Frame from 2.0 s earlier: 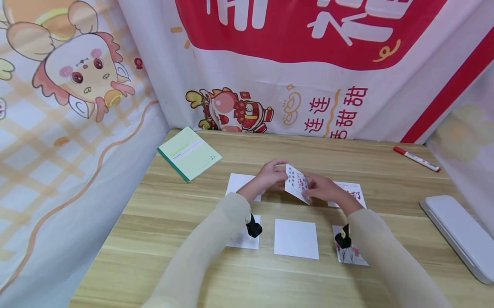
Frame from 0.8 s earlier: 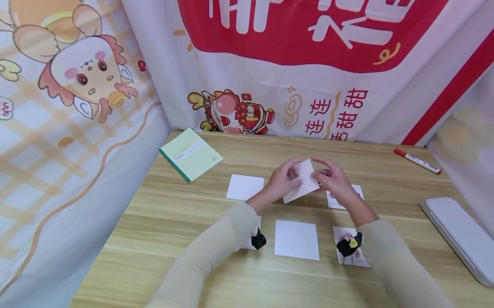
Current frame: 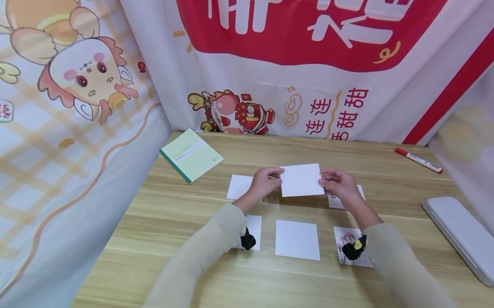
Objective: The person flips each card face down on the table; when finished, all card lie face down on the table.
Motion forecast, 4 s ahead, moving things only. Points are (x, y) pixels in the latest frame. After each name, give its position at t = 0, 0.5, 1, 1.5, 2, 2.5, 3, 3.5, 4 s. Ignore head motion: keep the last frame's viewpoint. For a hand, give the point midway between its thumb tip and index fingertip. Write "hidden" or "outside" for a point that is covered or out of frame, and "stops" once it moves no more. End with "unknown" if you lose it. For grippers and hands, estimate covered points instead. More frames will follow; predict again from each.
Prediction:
white greeting card with printed front: (302, 180) (298, 184) (294, 190) (294, 192) (295, 192) (296, 192) (296, 192) (294, 188) (294, 188)
left hand: (279, 176) (276, 177) (273, 183) (274, 187) (270, 191) (270, 192) (271, 193) (278, 187) (300, 188)
right hand: (315, 176) (312, 183) (309, 190) (308, 192) (307, 192) (306, 195) (307, 197) (312, 185) (349, 189)

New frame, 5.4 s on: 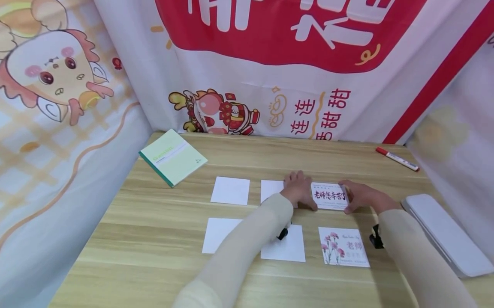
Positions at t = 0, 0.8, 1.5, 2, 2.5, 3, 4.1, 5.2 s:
left hand: (310, 195) (311, 196) (313, 194) (313, 196) (311, 193) (310, 195) (312, 195) (319, 178)

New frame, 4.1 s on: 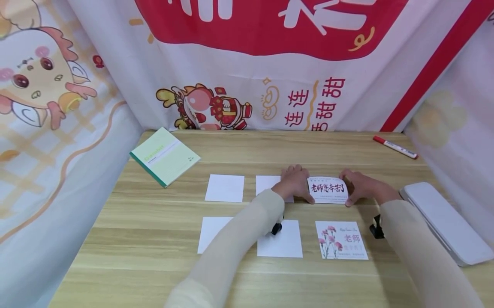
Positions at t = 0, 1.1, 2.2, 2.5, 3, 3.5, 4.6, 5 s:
white card with red calligraphy: (327, 190) (331, 185) (336, 179) (337, 175) (336, 179) (329, 187) stops
left hand: (307, 190) (314, 172) (324, 181) (316, 179) (310, 178) (306, 182) (304, 191) (303, 191)
right hand: (336, 190) (329, 182) (340, 166) (347, 166) (349, 175) (341, 186) (338, 190) (338, 190)

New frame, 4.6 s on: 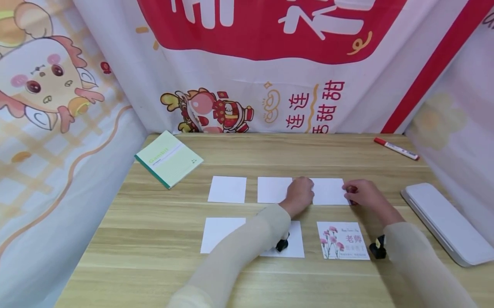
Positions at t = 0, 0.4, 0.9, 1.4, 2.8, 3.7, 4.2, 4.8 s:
white card with pink carnations: (343, 240) (343, 240) (343, 240) (343, 240) (344, 239) (348, 235) (353, 234) (360, 224)
left hand: (305, 192) (304, 192) (311, 187) (325, 234) (323, 237) (338, 213) (343, 222) (335, 225)
right hand: (339, 191) (339, 191) (343, 188) (347, 229) (351, 239) (346, 220) (354, 219) (376, 215)

